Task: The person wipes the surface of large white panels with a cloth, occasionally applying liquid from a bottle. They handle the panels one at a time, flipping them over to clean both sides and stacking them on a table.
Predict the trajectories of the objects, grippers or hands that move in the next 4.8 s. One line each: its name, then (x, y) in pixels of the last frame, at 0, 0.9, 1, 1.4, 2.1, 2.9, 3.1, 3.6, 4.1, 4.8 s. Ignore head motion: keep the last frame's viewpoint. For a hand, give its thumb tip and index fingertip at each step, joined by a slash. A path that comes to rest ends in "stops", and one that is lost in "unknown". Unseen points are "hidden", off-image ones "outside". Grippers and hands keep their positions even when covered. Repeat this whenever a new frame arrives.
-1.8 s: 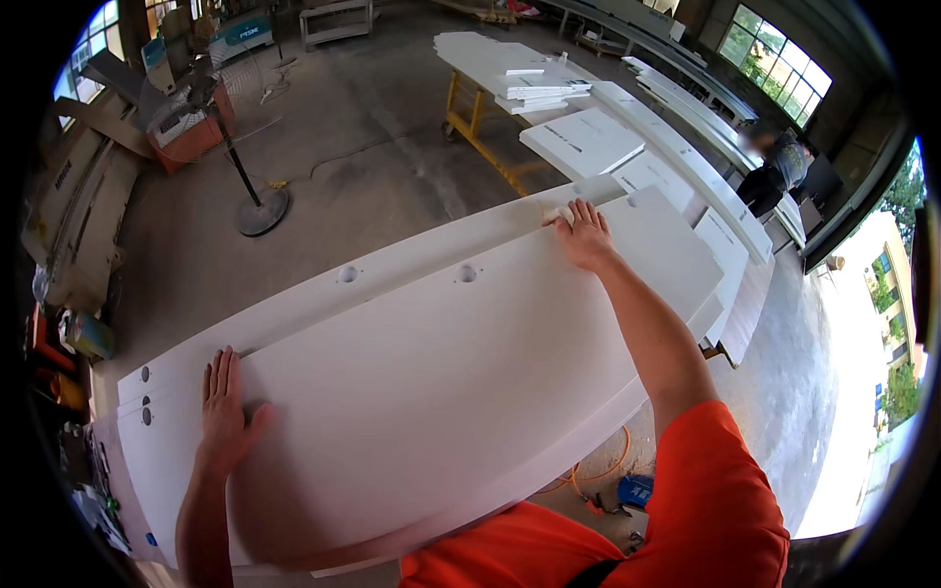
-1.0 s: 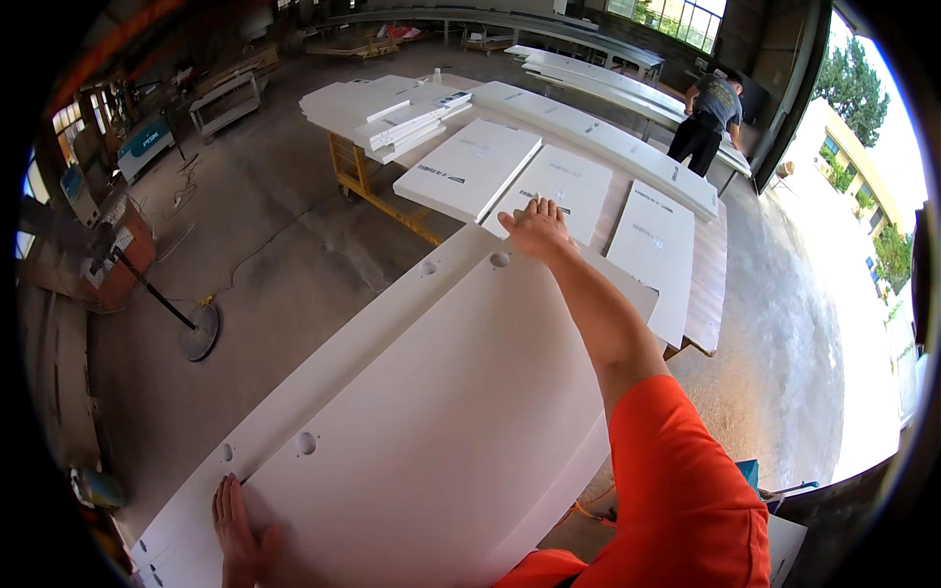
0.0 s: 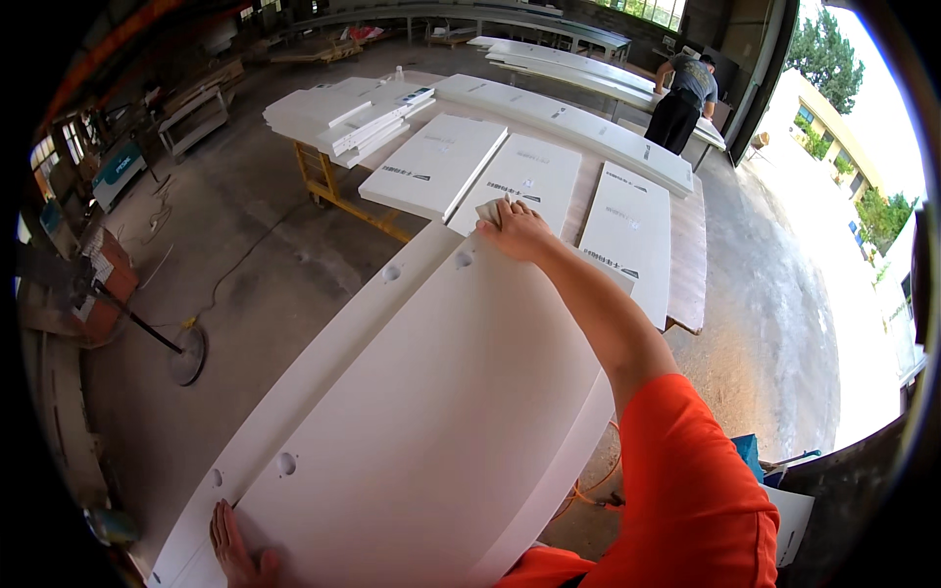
beige wiping cloth: (493, 213) (577, 315) (534, 416) (563, 362) (421, 552) (498, 481) outside (338, 388) (339, 440) outside
long white panel with logos on one side: (426, 448) (426, 448) (426, 448) (426, 448) (426, 448) (426, 448) (426, 448) (327, 530) (368, 577) outside
left hand: (269, 549)/(229, 507) (265, 547)/(225, 508) (264, 545)/(225, 506) (260, 541)/(228, 510) (282, 586)/(237, 550) outside outside unknown
right hand: (481, 224)/(503, 204) (548, 356)/(580, 299) (507, 490)/(517, 407) (532, 420)/(562, 350) outside/(411, 540) (462, 511)/(485, 464) outside (333, 415)/(332, 364) (350, 457)/(341, 418) outside

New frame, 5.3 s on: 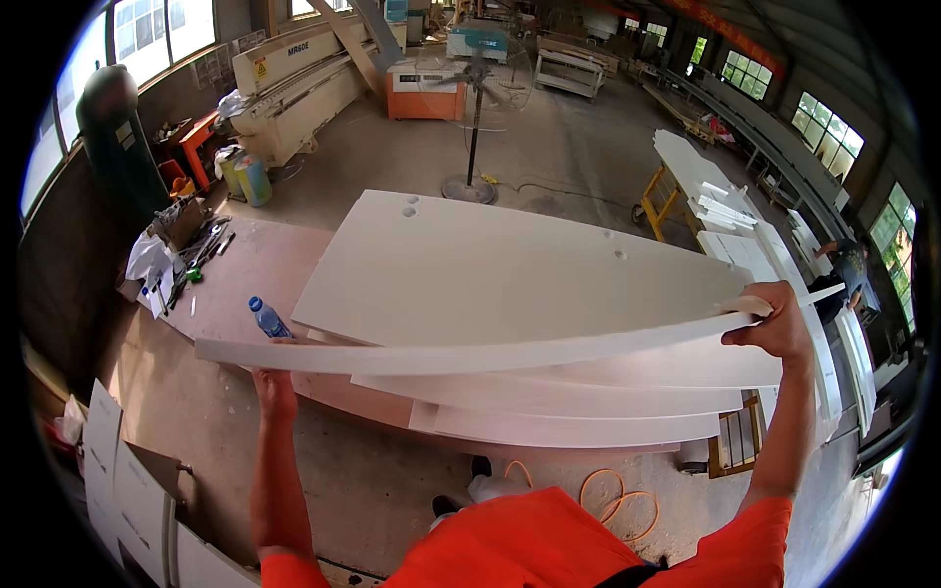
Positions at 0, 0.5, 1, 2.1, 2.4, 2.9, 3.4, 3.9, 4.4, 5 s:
beige wiping cloth: (747, 306) (614, 200) (464, 239) (287, 277) (330, 279) (340, 287) (347, 288) (343, 281) (335, 283) (337, 290)
long white panel with logos on one side: (559, 350) (604, 309) (600, 317) stops
left hand: (275, 356)/(285, 363) (330, 320)/(334, 338) (417, 296)/(409, 276) (255, 277)/(255, 268) (111, 370)/(115, 370) (93, 339)/(109, 369) (91, 332)/(105, 368) (245, 310)/(250, 305) (245, 325)/(251, 310) (251, 335)/(253, 328)
right hand: (729, 347)/(733, 317) (616, 186)/(612, 188) (481, 225)/(451, 218) (301, 273)/(293, 262) (334, 270)/(329, 258) (343, 278)/(337, 267) (351, 275)/(343, 266) (343, 274)/(341, 259) (334, 274)/(336, 261) (338, 285)/(334, 273)

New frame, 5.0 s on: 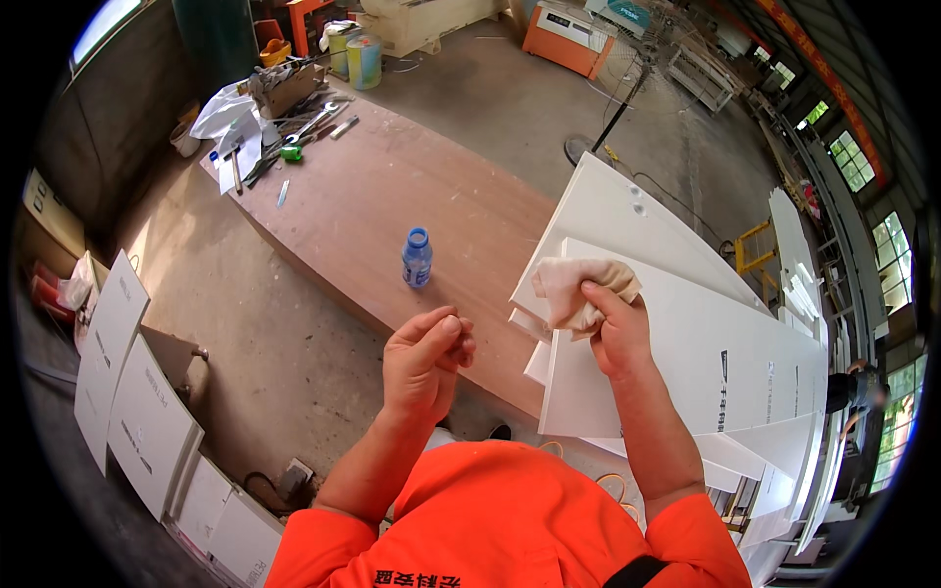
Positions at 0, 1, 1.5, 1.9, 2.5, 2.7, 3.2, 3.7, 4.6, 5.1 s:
beige wiping cloth: (582, 291) (581, 300) (543, 266) (542, 259) (568, 249) (555, 253) (529, 260) (581, 268) (563, 382) (704, 411)
long white panel with logos on one side: (732, 370) (732, 370) (732, 370) (732, 370) (732, 370) (732, 370) (732, 370) (732, 370) (732, 370) (715, 381)
small blue plastic bottle: (418, 257) (418, 257) (447, 259) (480, 293) (526, 290) (525, 288) (504, 291) (514, 290) (410, 260) (441, 260)
left hand: (443, 321)/(450, 311) (420, 300)/(394, 288) (459, 274)/(441, 243) (476, 312)/(468, 262) (496, 315)/(507, 268) (483, 315)/(495, 265) (466, 322)/(476, 271) (507, 311)/(500, 263) (423, 265)/(389, 240) (527, 401)/(534, 424)
right hand: (588, 287)/(582, 267) (586, 292)/(584, 281) (545, 273)/(545, 244) (527, 263)/(535, 224) (594, 245)/(552, 239) (585, 247)/(544, 246) (549, 251)/(515, 256) (616, 243)/(587, 234) (527, 426)/(535, 381) (677, 427)/(695, 404)

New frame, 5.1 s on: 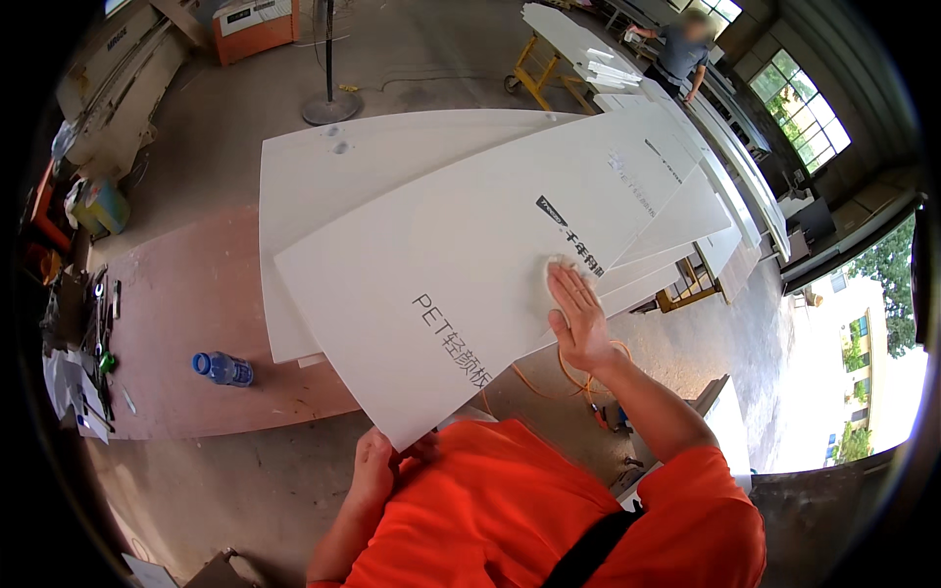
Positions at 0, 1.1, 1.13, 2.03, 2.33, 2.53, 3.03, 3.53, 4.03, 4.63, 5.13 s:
beige wiping cloth: (563, 275) (576, 156) (583, 155) (698, 182) (734, 233) (690, 235) (688, 229) (619, 255) (620, 287) (653, 310) (481, 414)
long white panel with logos on one side: (566, 218) (549, 228) (549, 228) (549, 228) (549, 228) (549, 228) (549, 228) (549, 228) (552, 214) (559, 238) (359, 324)
left hand: (374, 422)/(408, 424) (351, 259)/(327, 250) (386, 248)/(366, 233) (511, 180)/(501, 145) (512, 174)/(502, 139) (507, 174)/(495, 139) (548, 168)/(534, 137) (596, 263)/(574, 221) (296, 280)/(247, 294) (264, 378)/(254, 397) outside
right hand: (547, 312)/(549, 274) (544, 152)/(546, 141) (553, 150)/(554, 140) (699, 181)/(700, 182) (725, 235)/(730, 232) (687, 252)/(692, 232) (679, 247)/(681, 230) (619, 283)/(615, 267) (639, 250)/(619, 254) (665, 276)/(647, 264) (470, 370)/(432, 330)

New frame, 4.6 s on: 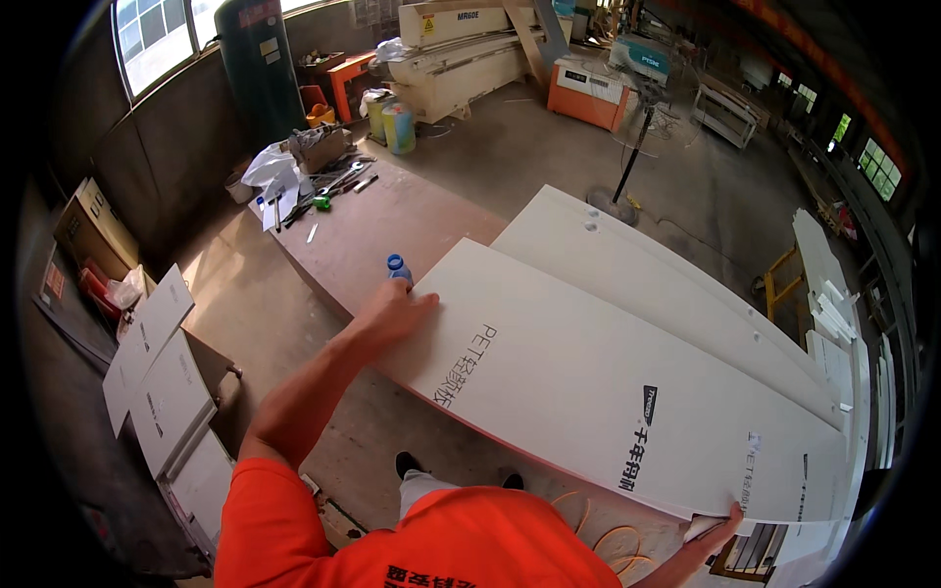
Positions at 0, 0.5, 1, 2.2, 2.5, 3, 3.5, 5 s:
beige wiping cloth: (704, 528) (523, 439) (325, 307) (369, 258) (311, 285) (391, 280) (505, 286) (484, 317)
long white panel with logos on one side: (691, 419) (518, 342) (332, 281) (371, 239) (381, 251) (351, 219) stops
left hand: (432, 296)/(410, 303) (205, 368)/(207, 381) (148, 424)/(153, 439) (216, 319)/(218, 330) (218, 328)/(214, 337) (226, 211)/(251, 230) (272, 193)/(288, 184) (449, 270)/(467, 316)
right hand: (738, 502)/(734, 487) (549, 394)/(552, 361) (326, 270)/(322, 268) (370, 238)/(372, 252) (306, 272)/(308, 278) (401, 273)/(411, 262) (463, 295)/(499, 271) (445, 328)/(481, 309)

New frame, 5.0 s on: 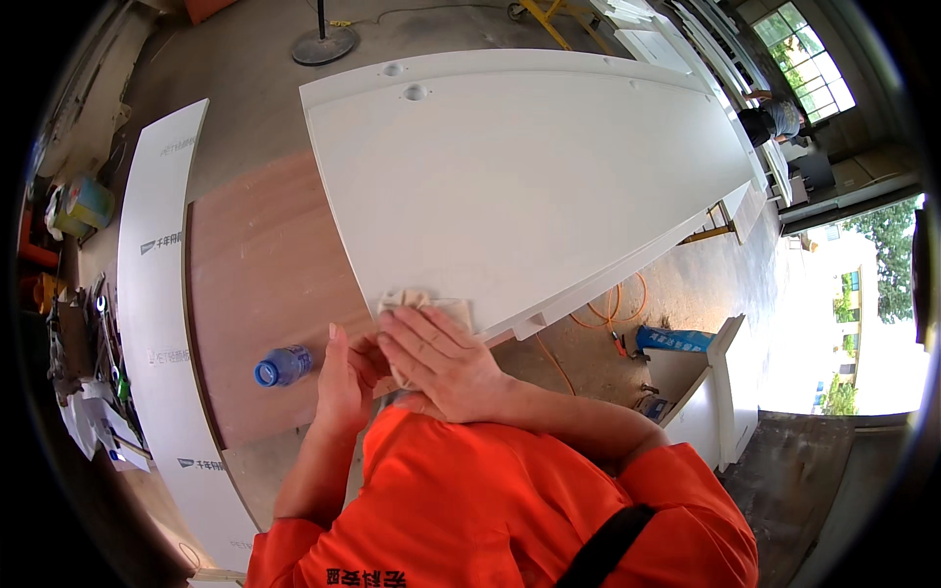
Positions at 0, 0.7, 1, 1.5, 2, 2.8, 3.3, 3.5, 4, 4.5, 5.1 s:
beige wiping cloth: (426, 323) (654, 219) (567, 253) (595, 174) (712, 153) (744, 171) (715, 107) (714, 118) (708, 156) (725, 128) (711, 104)
left hand: (325, 324)/(393, 331) (369, 340)/(369, 348) (424, 263)/(409, 219) (461, 245)/(446, 188) (588, 191)/(576, 148) (662, 185)/(651, 148) (656, 177)/(651, 145) (661, 182)/(652, 151) (661, 179)/(654, 148) (659, 179)/(654, 148) (662, 187)/(653, 155)
right hand: (416, 380)/(412, 320) (635, 243)/(649, 208) (562, 281)/(571, 233) (575, 209)/(568, 166) (694, 144)/(701, 135) (731, 167)/(741, 165) (701, 90)/(708, 94) (726, 145)/(733, 148) (711, 167)/(698, 145) (707, 125)/(714, 115) (688, 90)/(695, 87)

